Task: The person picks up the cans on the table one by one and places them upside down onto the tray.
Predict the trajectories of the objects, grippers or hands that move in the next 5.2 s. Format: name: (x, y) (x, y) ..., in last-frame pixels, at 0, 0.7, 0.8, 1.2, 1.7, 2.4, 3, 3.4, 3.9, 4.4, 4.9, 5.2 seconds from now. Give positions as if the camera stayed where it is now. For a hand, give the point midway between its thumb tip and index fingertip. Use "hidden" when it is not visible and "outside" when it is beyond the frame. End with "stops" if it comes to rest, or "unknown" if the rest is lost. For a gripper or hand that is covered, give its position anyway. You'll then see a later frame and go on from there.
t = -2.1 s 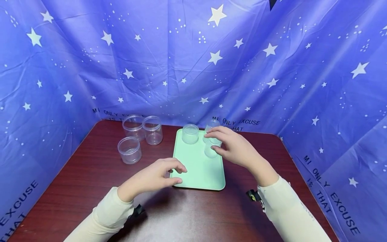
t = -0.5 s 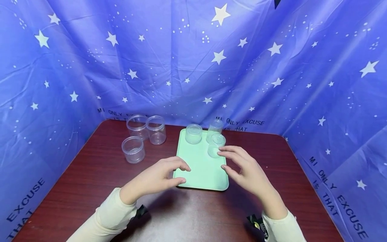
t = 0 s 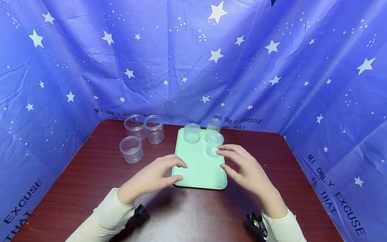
left hand: (189, 174) (180, 166) (179, 164) (176, 159) (169, 153) (156, 144) (149, 142) (149, 144) stops
right hand: (224, 160) (222, 162) (222, 162) (220, 163) (219, 165) (218, 166) stops

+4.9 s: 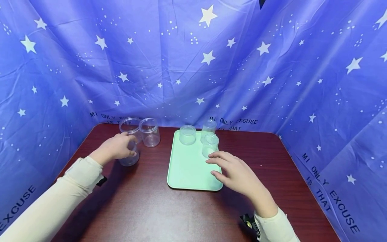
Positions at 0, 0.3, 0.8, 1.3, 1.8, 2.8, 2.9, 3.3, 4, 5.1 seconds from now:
wide clear plastic jar: (128, 153) (129, 152) (134, 153) (142, 153) (148, 148) (164, 149) (165, 150) (170, 152) (177, 156) (178, 158)
left hand: (141, 149) (141, 147) (143, 148) (149, 149) (153, 145) (163, 146) (165, 146) (168, 149) (172, 154) (175, 157)
right hand: (214, 168) (215, 168) (217, 167) (218, 166) (218, 164) (220, 160) (220, 160) (220, 160) (218, 160) (215, 161)

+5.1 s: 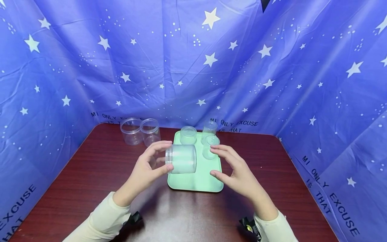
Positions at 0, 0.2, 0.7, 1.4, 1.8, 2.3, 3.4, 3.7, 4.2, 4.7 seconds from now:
wide clear plastic jar: (181, 159) (183, 160) (186, 164) (190, 168) (190, 167) (190, 167) (191, 166) (193, 162) (197, 151) (196, 141)
left hand: (176, 157) (178, 159) (181, 163) (185, 167) unknown
right hand: (216, 162) (215, 164) (210, 166) (206, 170) (206, 171) (206, 170) (207, 169) (209, 164) (212, 152) (208, 140)

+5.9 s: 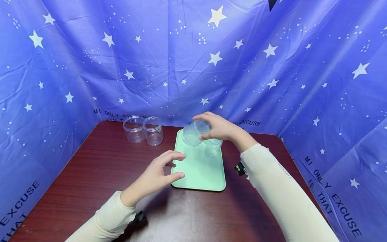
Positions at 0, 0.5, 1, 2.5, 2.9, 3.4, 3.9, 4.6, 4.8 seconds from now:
wide clear plastic jar: (196, 132) (192, 138) (190, 142) (190, 148) stops
right hand: (201, 129) (195, 133) (192, 138) (190, 143) (190, 144) (190, 145) (189, 144) (188, 142) (189, 139)

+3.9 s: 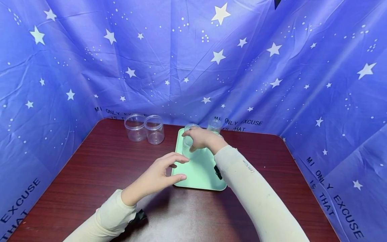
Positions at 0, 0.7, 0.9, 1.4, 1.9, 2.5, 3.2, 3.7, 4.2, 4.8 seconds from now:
right hand: (191, 144) (189, 141) (190, 138) (193, 135) (193, 136) (198, 138) (209, 148) (216, 152) (216, 156) (218, 159)

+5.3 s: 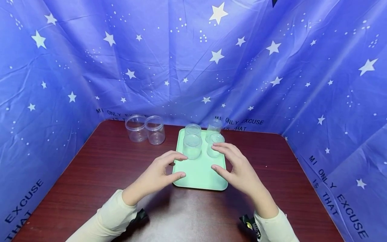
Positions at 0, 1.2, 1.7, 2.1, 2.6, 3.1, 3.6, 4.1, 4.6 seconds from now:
left hand: (191, 167) (186, 139) (182, 134) (176, 129) (173, 124) (171, 123) (168, 125) stops

